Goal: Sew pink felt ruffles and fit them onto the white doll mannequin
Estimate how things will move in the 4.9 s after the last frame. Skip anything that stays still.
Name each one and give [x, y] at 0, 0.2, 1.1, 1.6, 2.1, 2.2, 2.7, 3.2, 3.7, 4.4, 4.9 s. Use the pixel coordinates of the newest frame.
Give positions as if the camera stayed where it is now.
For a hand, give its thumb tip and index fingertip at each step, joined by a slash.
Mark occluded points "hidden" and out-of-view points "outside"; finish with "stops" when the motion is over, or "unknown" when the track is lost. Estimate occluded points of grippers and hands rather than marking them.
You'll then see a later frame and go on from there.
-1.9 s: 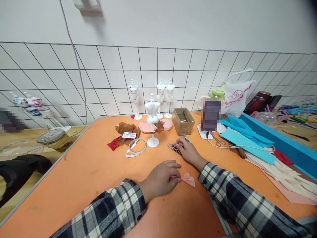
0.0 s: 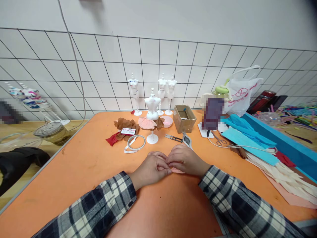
small pink felt ruffle: [177, 170] [177, 172] [162, 147] [167, 147] [169, 149] [169, 149] [170, 151] [168, 161] [170, 167] [165, 158] [162, 148]
left hand: [171, 172]/[172, 174] [171, 174]/[172, 177] [162, 148]/[163, 151] [164, 151]/[166, 152] [163, 155]/[167, 154] [163, 155]/[167, 155] [162, 153]/[164, 155] [158, 156]/[163, 158] [163, 163]/[165, 164] [161, 159]/[163, 163] [162, 150]/[162, 155]
right hand: [168, 165]/[166, 166] [168, 164]/[167, 167] [162, 155]/[162, 156] [165, 151]/[166, 153] [165, 153]/[167, 155] [164, 153]/[167, 155] [164, 154]/[164, 155] [168, 158]/[165, 153] [168, 158]/[167, 159] [167, 158]/[168, 160] [166, 158]/[163, 156]

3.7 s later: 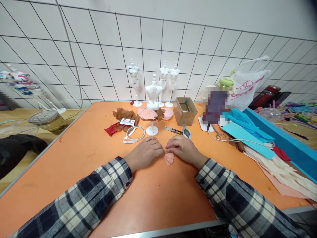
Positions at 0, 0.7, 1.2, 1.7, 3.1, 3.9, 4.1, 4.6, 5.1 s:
small pink felt ruffle: [169, 157] [164, 149] [162, 138] [172, 155] [165, 148] [163, 149] [158, 149] [163, 148] [158, 150]
left hand: [161, 153]/[163, 155] [161, 149]/[162, 154] [161, 141]/[162, 146] [166, 153]/[164, 159] [165, 148]/[162, 154] [164, 147]/[163, 152] [160, 146]/[160, 151] [163, 146]/[163, 152] [163, 147]/[164, 150]

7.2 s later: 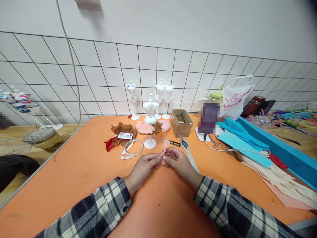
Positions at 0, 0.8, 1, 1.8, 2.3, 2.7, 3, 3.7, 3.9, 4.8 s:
small pink felt ruffle: [164, 152] [164, 162] [165, 166] [162, 162] [163, 165] [161, 163] [164, 174] [164, 163] [164, 164] [163, 169]
left hand: [163, 155]/[166, 157] [165, 160]/[165, 161] [165, 161]/[164, 164] [164, 159]/[165, 161] [163, 160]/[166, 154] [164, 156]/[164, 162] [170, 165]/[168, 173] [167, 162]/[167, 159] [166, 163]/[165, 164] [165, 163]/[167, 165]
right hand: [163, 158]/[163, 154] [166, 160]/[165, 159] [166, 158]/[166, 155] [168, 159]/[166, 158] [167, 155]/[169, 157] [165, 158]/[167, 160] [166, 158]/[167, 159] [164, 161]/[165, 152] [165, 160]/[165, 153] [166, 162]/[165, 162]

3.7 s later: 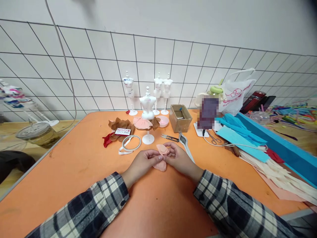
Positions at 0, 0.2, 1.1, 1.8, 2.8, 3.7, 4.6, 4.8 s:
small pink felt ruffle: [161, 158] [161, 159] [161, 164] [162, 161] [163, 160] [159, 158] stops
left hand: [164, 157]/[164, 154] [164, 158]/[163, 159] [163, 159]/[164, 160] [162, 155]/[163, 156] [165, 162]/[162, 162] [163, 157]/[162, 153] stops
right hand: [161, 157]/[163, 148] [162, 156]/[163, 149] [164, 157]/[163, 157] [169, 153]/[162, 145] [164, 152]/[165, 155] stops

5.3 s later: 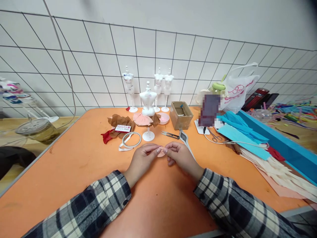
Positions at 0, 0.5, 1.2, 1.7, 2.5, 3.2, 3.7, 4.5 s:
small pink felt ruffle: [161, 152] [161, 150] [162, 153] [163, 152] [159, 153] [161, 151] [160, 154] [153, 160]
left hand: [161, 149]/[163, 148] [158, 146]/[164, 146] [160, 150]/[162, 150] [162, 153]/[163, 153] [162, 154]/[162, 156] [159, 153]/[161, 153] [147, 148]/[155, 145] [152, 159]/[151, 162]
right hand: [163, 149]/[165, 150] [164, 155]/[162, 145] [166, 151]/[162, 147] [165, 153]/[163, 147] [164, 151]/[164, 153] [163, 153]/[162, 145] [168, 153]/[163, 155] [155, 159]/[154, 156]

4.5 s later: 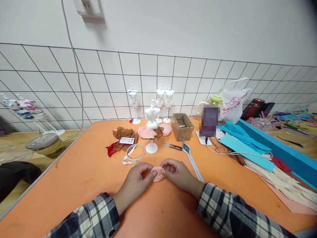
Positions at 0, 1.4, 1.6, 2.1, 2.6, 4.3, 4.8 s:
small pink felt ruffle: [158, 174] [159, 134] [155, 132] [154, 134] [154, 133] [155, 136] [158, 139]
left hand: [157, 172]/[156, 176] [147, 143]/[143, 137] [152, 141]/[149, 135] [151, 142]/[152, 138] [153, 141]/[153, 137] [154, 143]/[154, 142] [153, 143]/[154, 145]
right hand: [160, 173]/[159, 170] [161, 129]/[160, 130] [157, 127]/[156, 128] [156, 130]/[157, 129] [158, 129]/[159, 130] [164, 147]/[155, 142] [160, 146]/[160, 139]

